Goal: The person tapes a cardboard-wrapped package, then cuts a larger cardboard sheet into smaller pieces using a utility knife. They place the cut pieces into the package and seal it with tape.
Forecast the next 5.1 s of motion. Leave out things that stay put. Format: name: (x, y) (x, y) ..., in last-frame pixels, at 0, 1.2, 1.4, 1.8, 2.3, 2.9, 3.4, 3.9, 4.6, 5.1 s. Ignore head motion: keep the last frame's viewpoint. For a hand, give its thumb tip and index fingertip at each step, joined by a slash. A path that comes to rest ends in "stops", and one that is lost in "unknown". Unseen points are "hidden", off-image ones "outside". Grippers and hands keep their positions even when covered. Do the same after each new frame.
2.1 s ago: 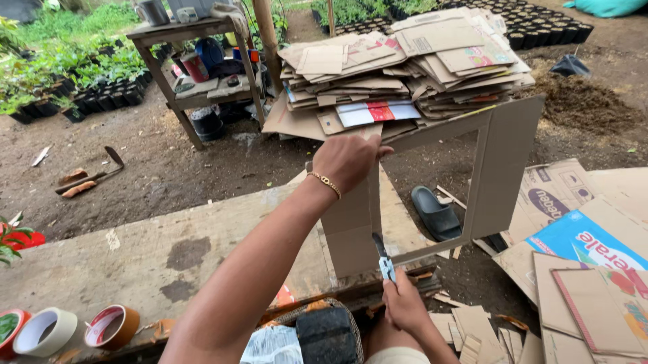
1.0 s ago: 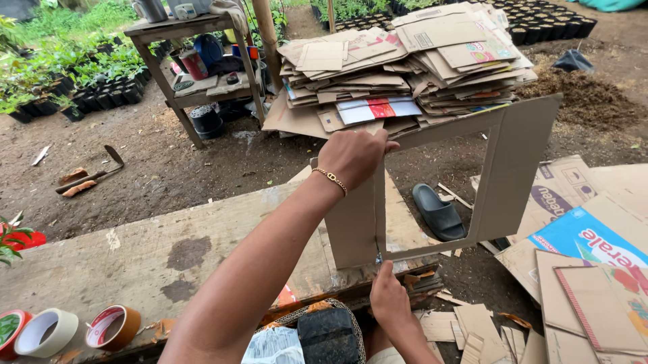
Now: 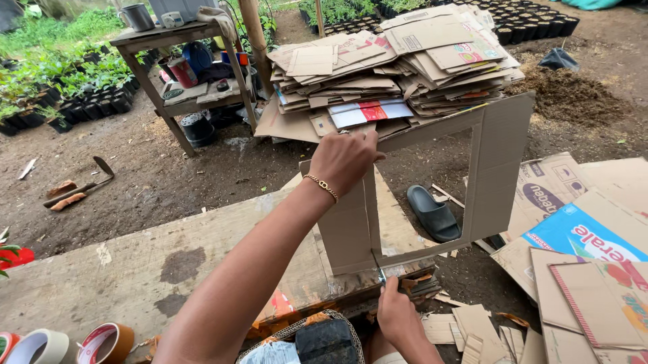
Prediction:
utility knife: (382, 275) (370, 237) (369, 231) (374, 232) (385, 256) (386, 264) (385, 273) (492, 286) (471, 269) (455, 256)
large cardboard sheet with window cutout: (474, 177) (469, 172) (466, 177) (477, 137) (486, 149) (479, 146) (482, 132) (515, 66) (473, 153) (437, 226)
plain cardboard strip: hidden hidden hidden hidden hidden hidden (342, 183) (389, 175) (405, 243) (339, 281)
left hand: (388, 158)/(362, 150) (391, 136)/(371, 139) (392, 139)/(374, 141) (405, 90)/(382, 97) (412, 69)/(384, 79) (405, 67)/(375, 77) (390, 52)/(371, 58) (360, 23)/(348, 39) (289, 161)/(284, 179) (186, 234)/(181, 242)
right hand: (382, 288)/(388, 288) (382, 248)/(381, 248) (372, 246)/(374, 240) (372, 243)/(381, 246) (387, 273)/(395, 275) (394, 287)/(398, 282) (391, 293)/(397, 290) (478, 298)/(481, 306) (442, 286)/(449, 277) (436, 259)/(435, 246)

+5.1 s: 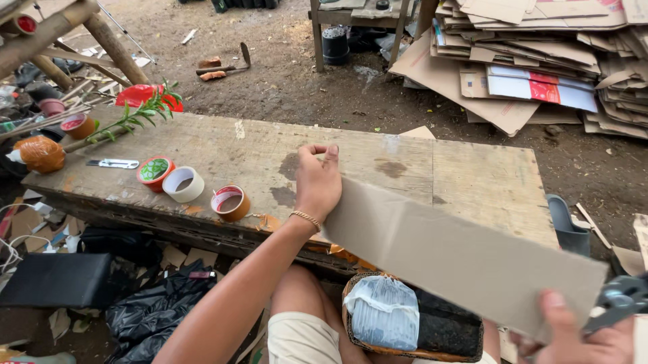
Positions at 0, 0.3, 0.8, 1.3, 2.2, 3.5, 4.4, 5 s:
utility knife: (618, 301) (579, 296) (527, 289) (537, 291) (515, 276) (639, 285) (625, 295) outside
plain cardboard strip: (461, 258) (643, 207) (479, 204) (469, 210) (417, 199) (468, 294) (471, 288) (467, 288)
cardboard package with white and black bundles: (410, 318) (410, 318) (416, 319) (419, 323) (402, 319) (411, 333) (410, 325) (397, 322)
left hand: (335, 144)/(323, 150) (358, 317)/(342, 258) (361, 322)/(362, 323) (373, 335)/(374, 327) (427, 316)/(436, 280) (376, 311)/(359, 242) (376, 301)/(363, 236) (373, 297)/(360, 237)
right hand: (587, 292)/(589, 277) outside/(640, 326) (520, 286)/(504, 286) (525, 290)/(505, 284) (496, 273)/(486, 274) (601, 308)/(608, 306) (601, 311)/(601, 303) (476, 343)/(490, 330)

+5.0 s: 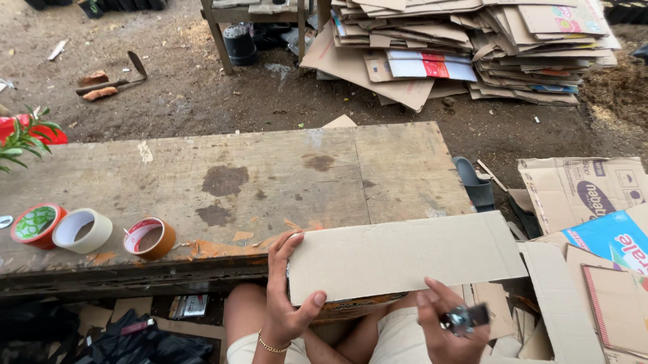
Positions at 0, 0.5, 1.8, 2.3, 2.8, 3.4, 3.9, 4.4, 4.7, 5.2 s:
utility knife: (462, 320) (446, 314) (491, 276) (478, 236) (440, 208) (437, 199) (433, 205) (432, 213) (430, 222) (434, 211)
plain cardboard strip: (405, 258) (407, 255) (459, 219) (444, 190) (448, 197) (448, 197) (446, 196) (442, 197) stops
cardboard package with white and black bundles: (354, 306) (353, 305) (342, 278) stops
left hand: (323, 293)/(299, 236) (324, 296)/(301, 237) (432, 198)/(417, 195) (433, 182)/(429, 180) (428, 191)/(432, 184) (430, 190)/(433, 187) (432, 188)/(430, 184) (432, 189)/(430, 187) (432, 186)/(430, 184) (438, 191)/(435, 189)
right hand: (424, 303)/(433, 289) (415, 290)/(417, 279) (440, 263)/(459, 252) (465, 248)/(463, 239) (437, 220)/(442, 212) (435, 214)/(442, 205) (429, 221)/(439, 220) (427, 229)/(437, 230) (430, 240)/(434, 240) (436, 231)/(441, 229)

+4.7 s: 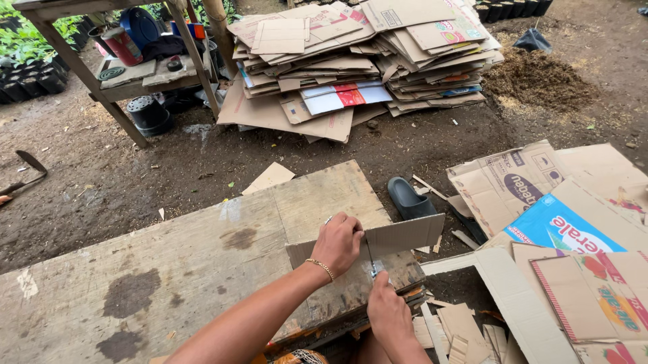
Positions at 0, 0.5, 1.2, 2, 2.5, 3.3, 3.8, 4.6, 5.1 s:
utility knife: (373, 267) (372, 257) (371, 270) (370, 269) (347, 215) (308, 234) (356, 249) (354, 284) (410, 268)
plain cardboard strip: (370, 242) (373, 242) (369, 240) (256, 273) (233, 317) (232, 245) (298, 339) outside (319, 287)
left hand: (360, 234)/(358, 232) (370, 233)/(367, 232) (369, 235)/(362, 231) (285, 217)/(272, 211) (254, 227)/(249, 223) (134, 173)/(179, 197) (176, 361)/outside outside/(209, 357) (217, 320)/(173, 285)
right hand: (377, 287)/(382, 286) (379, 278)/(383, 274) (378, 291)/(382, 288) (353, 283)/(369, 278) (318, 231)/(316, 237) (277, 273)/(295, 220) (338, 287)/(339, 275) (331, 322)/(335, 310) (380, 287)/(386, 281)

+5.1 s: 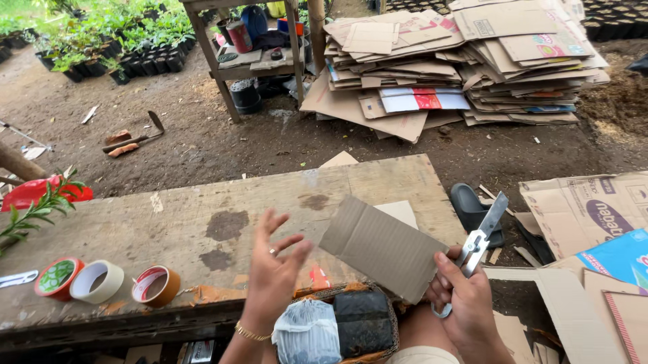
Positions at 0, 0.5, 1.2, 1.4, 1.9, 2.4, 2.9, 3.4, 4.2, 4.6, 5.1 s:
utility knife: (475, 247) (488, 271) (506, 263) (532, 255) (494, 231) (484, 237) (470, 243) (471, 227) (454, 218) stops
plain cardboard strip: (385, 248) (427, 232) (431, 235) (434, 234) (445, 245) (439, 266) (436, 253) (436, 229) (433, 233) stops
left hand: (304, 248)/(273, 216) (390, 214)/(391, 218) (372, 223)/(373, 215) (376, 235)/(371, 236) (447, 215)/(445, 212) (446, 233)/(445, 230) (442, 218)/(444, 217) (447, 204)/(446, 203) (442, 209)/(445, 208) (446, 211)/(445, 209) (448, 209)/(446, 205)
right hand: (442, 258)/(448, 255) (454, 271)/(442, 276) (468, 257)/(459, 256) (488, 249)/(480, 249) (474, 230)/(479, 230) (465, 240)/(469, 240) (466, 250)/(470, 246) (468, 236)/(470, 231) (453, 237)/(458, 229) stops

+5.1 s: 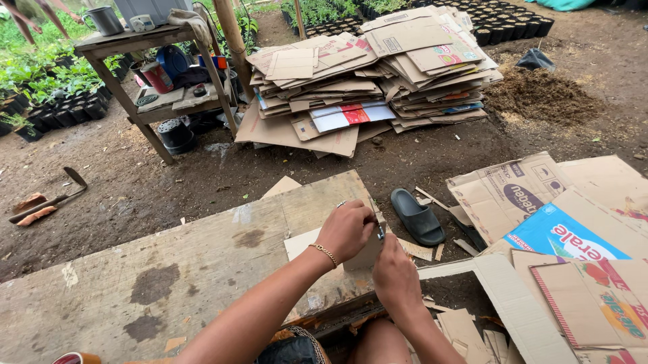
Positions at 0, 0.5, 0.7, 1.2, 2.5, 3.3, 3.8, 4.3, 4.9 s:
utility knife: (381, 231) (382, 234) (382, 237) (380, 263) (377, 247) (369, 233) (372, 244) (373, 250) (377, 257)
right hand: (383, 254)/(387, 241) (382, 256)/(389, 247) (381, 262)/(390, 251) (378, 277)/(386, 273) (375, 257)/(380, 256) (369, 249)/(377, 245) (371, 260)/(379, 258) (373, 265)/(381, 264) (375, 274)/(384, 272)

